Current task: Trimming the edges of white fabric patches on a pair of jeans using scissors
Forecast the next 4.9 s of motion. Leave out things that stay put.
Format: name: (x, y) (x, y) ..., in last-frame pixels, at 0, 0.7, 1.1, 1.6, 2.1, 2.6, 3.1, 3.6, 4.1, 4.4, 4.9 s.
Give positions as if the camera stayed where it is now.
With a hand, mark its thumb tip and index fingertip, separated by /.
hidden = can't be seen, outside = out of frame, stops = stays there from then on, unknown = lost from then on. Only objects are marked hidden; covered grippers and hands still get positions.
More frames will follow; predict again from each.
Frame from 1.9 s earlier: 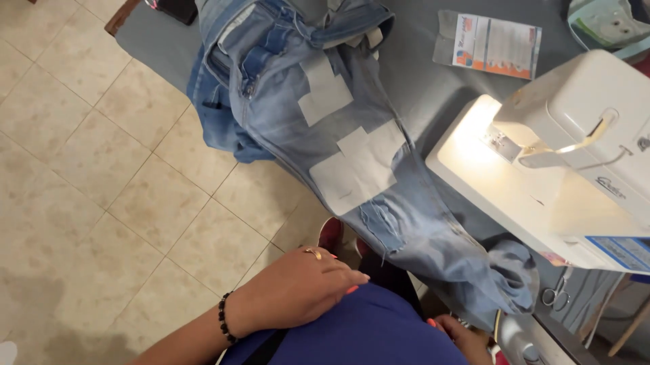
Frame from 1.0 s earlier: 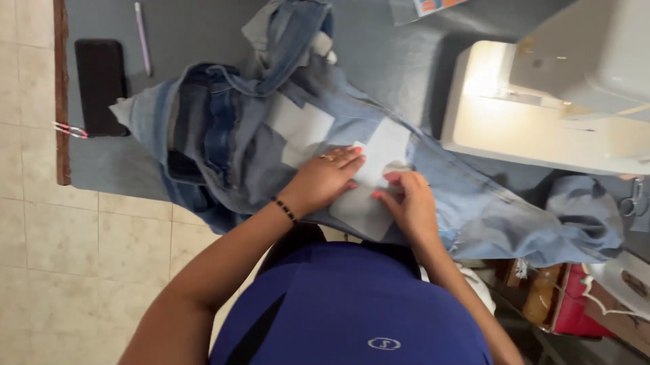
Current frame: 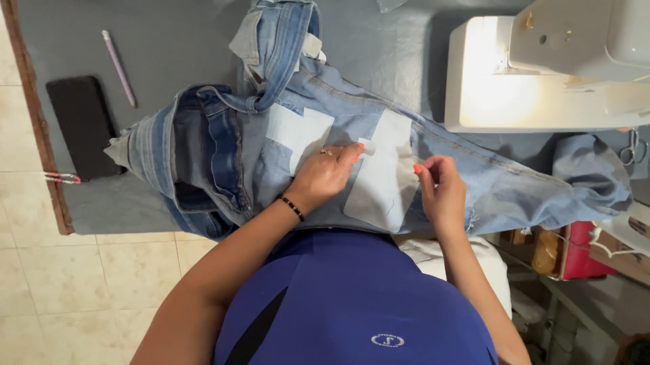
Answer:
left hand: (354, 158)/(361, 146) (335, 148)/(338, 144) (340, 155)/(344, 146) (343, 162)/(346, 156) (326, 172)/(328, 164) (342, 178)/(345, 178) (360, 174)/(355, 184) (359, 171)/(354, 177) (384, 206)/(380, 156) stops
right hand: (415, 166)/(423, 166) (401, 156)/(410, 150) (471, 189)/(465, 181) (541, 208)/(537, 203) (561, 208)/(559, 201) (542, 205)/(541, 198) (474, 215)/(475, 205) (451, 216)/(453, 207) (451, 217)/(450, 207) (454, 213)/(453, 201) (418, 202)/(427, 203)

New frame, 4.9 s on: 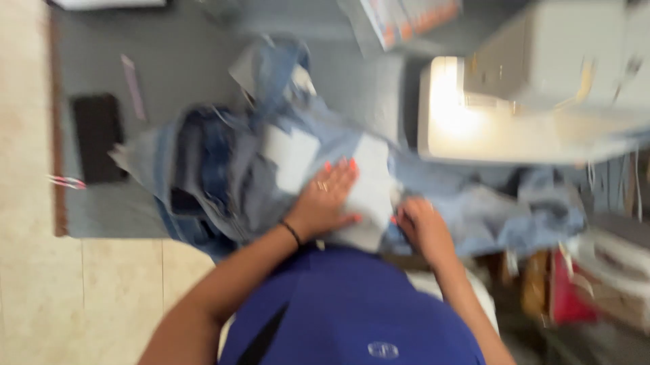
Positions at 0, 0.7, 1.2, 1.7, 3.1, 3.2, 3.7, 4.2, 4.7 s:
metal scissors: (590, 176) (590, 176) (590, 176) (588, 171) hidden hidden (416, 249) (421, 246) (453, 234)
left hand: (363, 221)/(357, 172) (377, 219)/(380, 182) (398, 215)/(402, 213) (402, 207)/(406, 205) (404, 203)/(405, 204) (403, 205)/(402, 207) (408, 206)/(401, 205) (420, 185)/(417, 185) (425, 49)/(395, 69)
right hand: (395, 222)/(403, 223) (420, 227)/(418, 238) (534, 239)/(524, 224) (611, 168)/(609, 170) unknown

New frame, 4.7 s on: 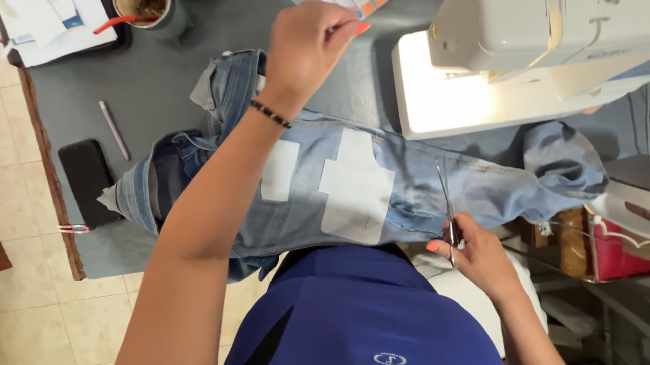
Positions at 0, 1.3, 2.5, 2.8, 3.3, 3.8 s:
metal scissors: (449, 211) (402, 181) (426, 198) (407, 194) (380, 159) (380, 158)
left hand: (363, 22)/(337, 51) (361, 123)/(361, 135) unknown
right hand: (430, 245)/(447, 237) (409, 216)/(428, 202) (419, 236)/(439, 226) (400, 237)/(427, 224) (392, 194)/(409, 183) (384, 192)/(406, 181)

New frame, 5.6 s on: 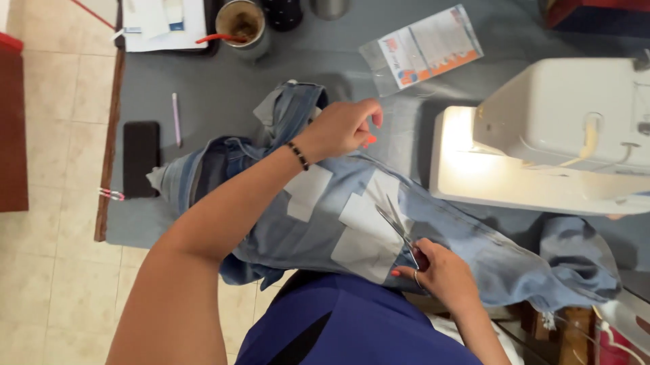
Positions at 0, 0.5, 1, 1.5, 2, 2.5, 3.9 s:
metal scissors: (402, 234) (334, 198) (322, 185) (393, 232) (424, 243) (391, 237) (342, 210)
left hand: (364, 129)/(374, 126) (280, 137)/(281, 120) (290, 137)/(297, 125) (421, 86)/(425, 94) (406, 79)/(404, 86) (298, 153)/(298, 166) (308, 151)/(312, 152)
right hand: (395, 272)/(423, 264) (334, 239)/(360, 222) (324, 218)/(348, 205) (378, 267)/(403, 265) (410, 275)/(427, 266) (379, 274)/(405, 268) (332, 250)/(357, 247)

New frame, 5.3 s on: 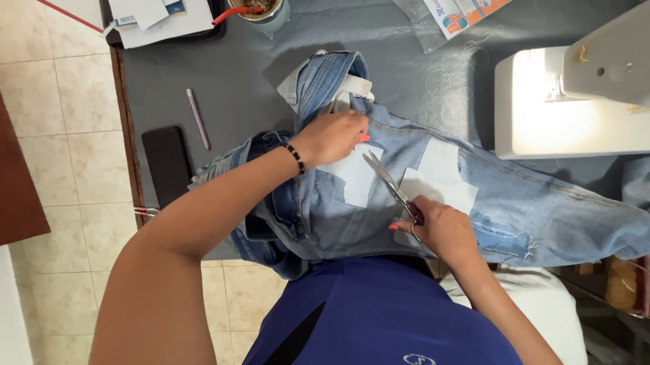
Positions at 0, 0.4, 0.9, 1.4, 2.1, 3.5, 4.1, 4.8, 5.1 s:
metal scissors: (394, 189) (394, 189) (393, 189) (389, 189) (382, 190) (444, 202) (468, 212) (432, 200) (448, 202)
left hand: (359, 137)/(355, 139) (353, 148)/(346, 140) (357, 143)/(352, 142) (360, 142)/(355, 145) (338, 121)/(338, 125) (437, 88)/(426, 93) (351, 123)/(348, 131) (314, 78)/(312, 93) (371, 57)/(358, 70)
right hand: (395, 227)/(417, 219) (394, 228)/(418, 220) (389, 224)/(413, 217) (381, 222)/(401, 216) (378, 231)/(405, 213) (426, 238)/(456, 235) (451, 249)/(469, 245) (418, 238)/(440, 225) (433, 239)/(452, 230)

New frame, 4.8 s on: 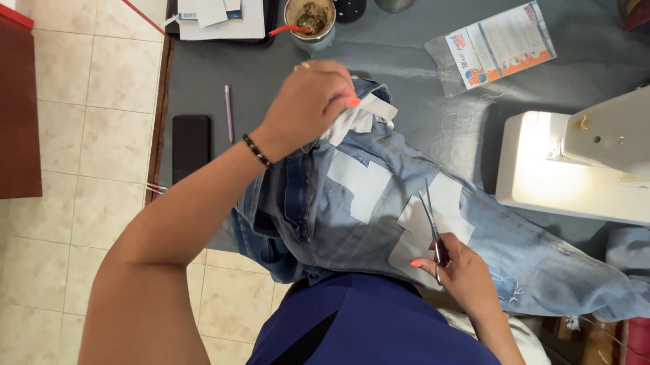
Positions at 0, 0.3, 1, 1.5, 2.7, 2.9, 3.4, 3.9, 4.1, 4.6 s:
metal scissors: (434, 228) (448, 233) (477, 249) (471, 242) (476, 248) (468, 248) (421, 216) (412, 217) (409, 216) (403, 210)
left hand: (354, 95)/(348, 108) (408, 86)/(394, 95) (435, 140)/(434, 148) (398, 157)/(394, 161) (422, 127)/(429, 138) (401, 150)/(391, 151) (392, 160)/(383, 165) (392, 155)/(392, 154) (393, 154)/(392, 153) (395, 167)/(402, 167)
right hand: (415, 261)/(437, 253) (429, 265)/(447, 261) (456, 279)/(472, 278) (452, 272)/(469, 272) (458, 279)/(479, 280) (450, 277)/(476, 281) (418, 259)/(441, 251) (408, 259)/(434, 254) (405, 254)/(430, 246) (398, 242)/(420, 238)

